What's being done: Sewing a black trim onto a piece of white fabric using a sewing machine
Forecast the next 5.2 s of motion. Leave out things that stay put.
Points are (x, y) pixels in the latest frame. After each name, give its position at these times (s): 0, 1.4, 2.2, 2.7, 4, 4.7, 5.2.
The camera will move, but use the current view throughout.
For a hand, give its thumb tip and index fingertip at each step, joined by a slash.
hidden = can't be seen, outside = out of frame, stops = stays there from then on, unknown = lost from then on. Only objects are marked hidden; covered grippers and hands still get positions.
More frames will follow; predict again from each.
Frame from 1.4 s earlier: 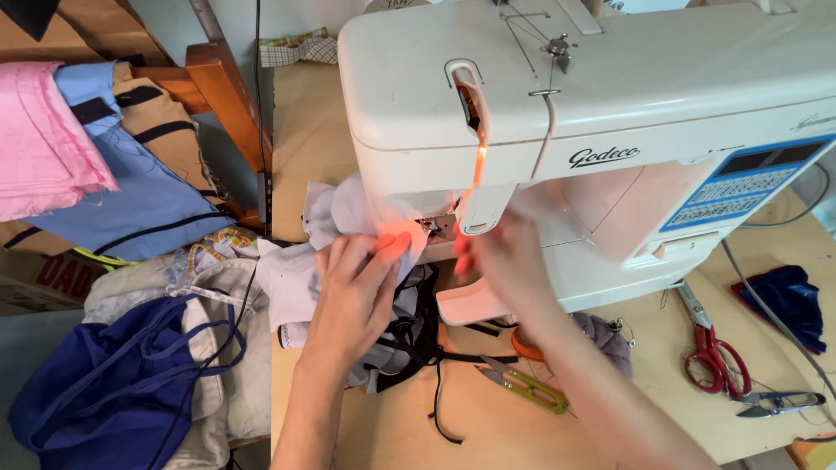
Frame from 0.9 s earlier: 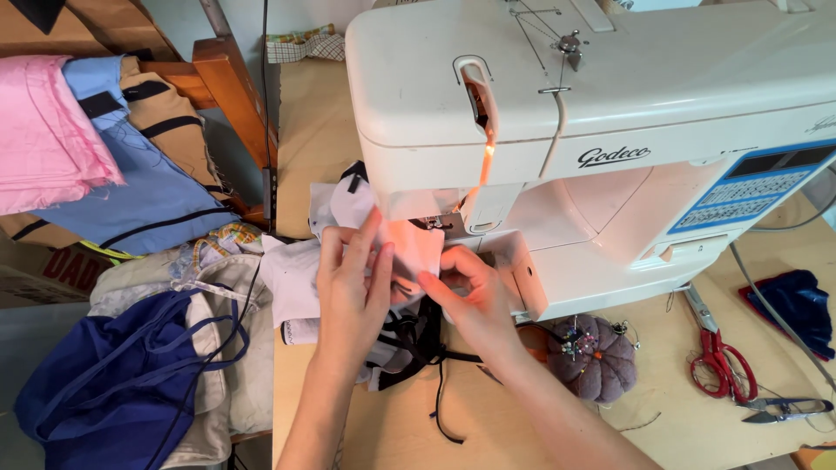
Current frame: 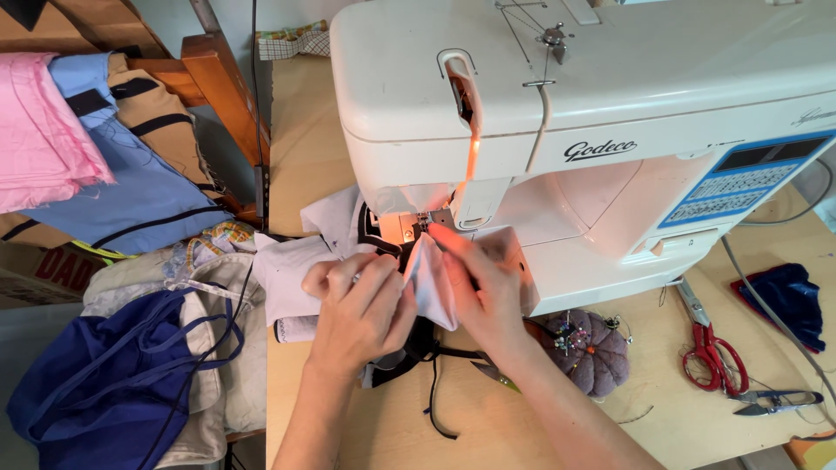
white fabric piece: (411, 277) (406, 299) (382, 264) (373, 268) (343, 266) stops
left hand: (402, 285)/(399, 289) (387, 318)/(385, 329) (330, 260)/(325, 278) (405, 275)/(438, 247) (417, 227)/(413, 223) (421, 236)/(418, 221) (416, 222)/(410, 216)
right hand: (452, 254)/(435, 230) (417, 273)/(400, 267) (442, 262)/(464, 228) (435, 255)/(451, 250) (436, 238)/(432, 228) (435, 243)/(432, 225) (434, 250)/(432, 228)

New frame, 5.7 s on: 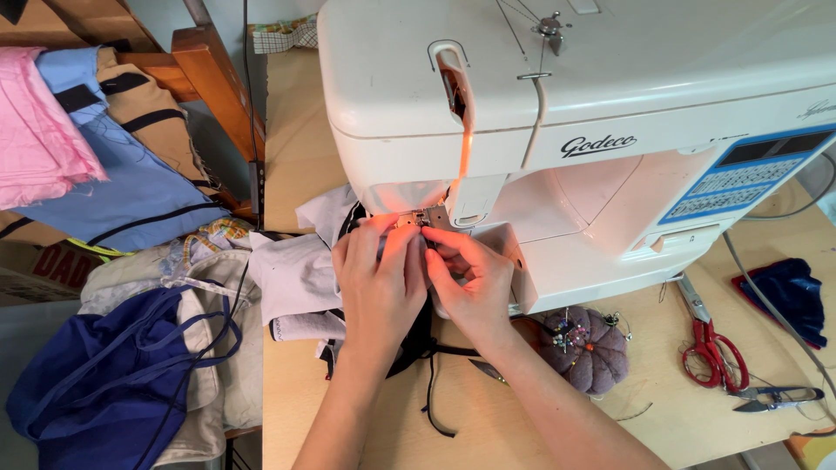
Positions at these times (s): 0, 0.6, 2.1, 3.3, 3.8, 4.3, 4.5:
left hand: (416, 235)/(414, 235) (419, 259)/(423, 234) (424, 266)/(425, 230) (413, 265)/(401, 221) (411, 254)/(402, 215) (408, 256)/(400, 217) (403, 260)/(397, 217)
right hand: (429, 249)/(427, 227) (432, 239)/(430, 221) (491, 184)/(482, 182) outside unknown

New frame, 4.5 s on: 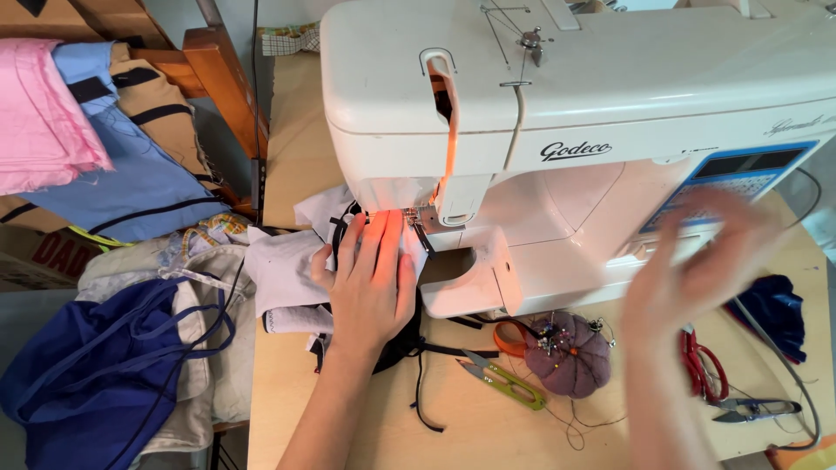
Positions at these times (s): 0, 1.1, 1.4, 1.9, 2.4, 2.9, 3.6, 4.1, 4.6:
white fabric piece: (324, 258) (326, 263) (325, 262) (321, 263) (320, 262) (328, 263) (342, 262) (331, 266) (326, 260)
left hand: (400, 257)/(396, 215) (407, 256)/(403, 221) (406, 255)/(402, 220) (404, 254)/(400, 217) (405, 258)/(403, 223) (412, 262)/(418, 233) (423, 254)/(430, 230) (425, 236)/(422, 236) (422, 234)/(418, 242)
right hand: (676, 210)/(684, 210) (419, 250)/(432, 248) (421, 251)/(431, 252) (424, 254)/(430, 255) (422, 256)/(426, 254) (429, 263)/(434, 263) (562, 331)/(564, 331) (568, 353)/(571, 352) (504, 259)/(501, 278)

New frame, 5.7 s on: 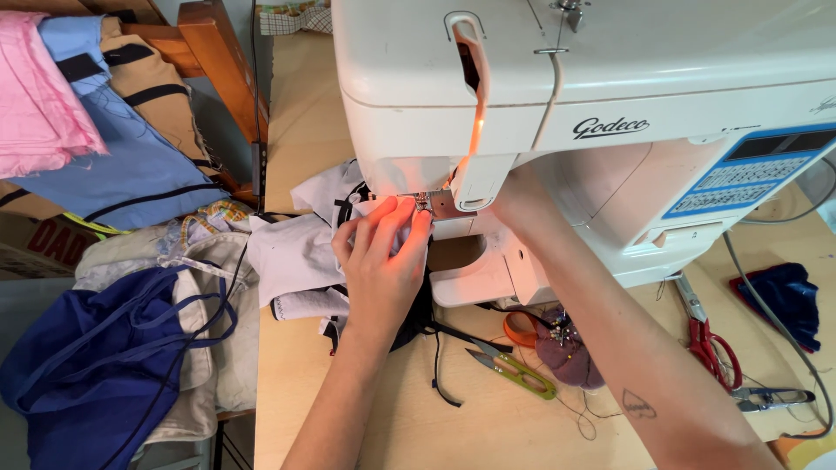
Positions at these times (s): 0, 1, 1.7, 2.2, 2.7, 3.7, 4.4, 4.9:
white fabric piece: (329, 242) (330, 249) (330, 248) (332, 250) (342, 249) (370, 249) (375, 259) (377, 261)
black trim strip: hidden (429, 234) (426, 226) (428, 238) (433, 241) (442, 251) (454, 245) (452, 245)
left hand: (426, 221)/(424, 222) (429, 226)/(398, 235) (427, 225)/(398, 234) (428, 227)/(399, 231) (418, 270)/(418, 251) (368, 248)/(362, 253) (342, 227)/(332, 240) (341, 222)/(330, 245)
right hand: (474, 202)/(475, 205) (429, 250)/(427, 250) (443, 254)/(444, 247) (435, 254)/(436, 247) (441, 258)/(446, 260) (424, 267)/(426, 257) (455, 245)/(448, 263) (451, 246)/(447, 259)

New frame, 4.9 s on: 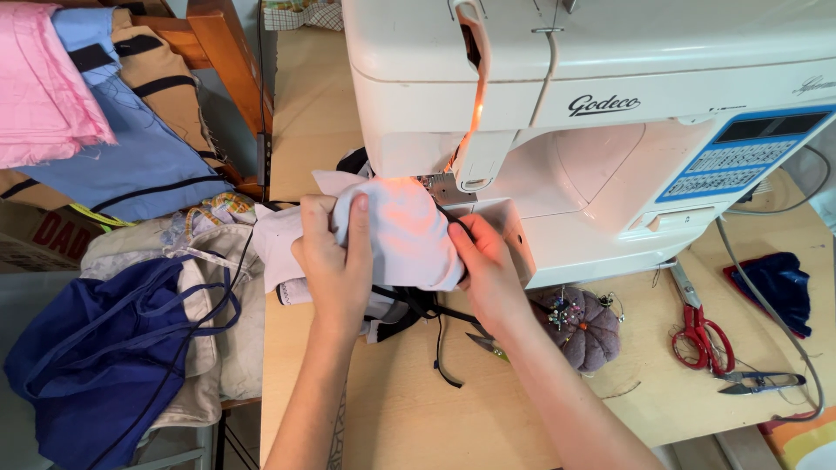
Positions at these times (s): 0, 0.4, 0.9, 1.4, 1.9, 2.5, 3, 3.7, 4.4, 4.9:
white fabric piece: (385, 238) (380, 243) (381, 243) (361, 239) (358, 239) (360, 237) stops
black trim strip: (457, 225) (449, 232) (444, 221) (445, 236) (444, 230) (429, 229) (424, 251) (436, 246) stops
left hand: (352, 197)/(342, 219) (328, 201)/(321, 220) (333, 209)/(321, 217) (411, 229)/(422, 222) (418, 222)/(421, 218) (425, 223)/(427, 215) (413, 221)/(424, 214) (419, 235)/(436, 236) (430, 245)/(439, 242) (430, 260)/(433, 253)
right hand: (457, 226)/(453, 238) (428, 257)/(441, 269) (448, 233)/(440, 250) (448, 242)/(459, 250) (436, 236)/(435, 252) (429, 238)/(427, 256) (430, 238)/(436, 228) (450, 248)/(446, 242) (447, 236)/(456, 233) (445, 254)/(433, 227)

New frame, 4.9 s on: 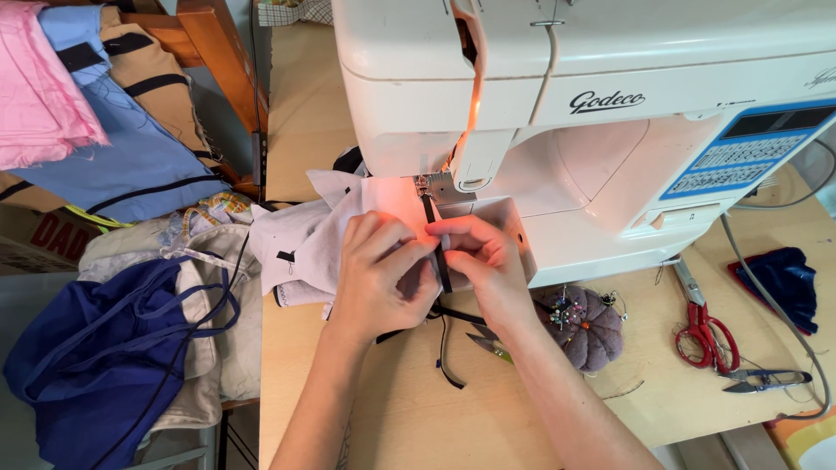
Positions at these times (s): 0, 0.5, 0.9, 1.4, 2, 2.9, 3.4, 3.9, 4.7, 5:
white fabric piece: (359, 235) (375, 241) (372, 240) (372, 240) (372, 240) (383, 244) (382, 241) (376, 236) (373, 229) (371, 227)
left hand: (427, 262)/(431, 254) (318, 197)/(322, 221) (316, 199)/(313, 208) (318, 201)/(301, 222) (321, 200)/(306, 222) (392, 212)/(374, 226) (377, 205)/(363, 218) (337, 196)/(329, 189) (348, 202)/(318, 186) (370, 238)/(355, 218)
right hand: (443, 254)/(431, 228) (432, 256)/(430, 243) (431, 258)/(430, 245) (434, 262)/(430, 248) (432, 263)/(428, 247) (432, 265)/(426, 248) (435, 255)/(432, 241) (432, 242)/(432, 231) (431, 222)/(434, 212) (436, 219)/(438, 210)

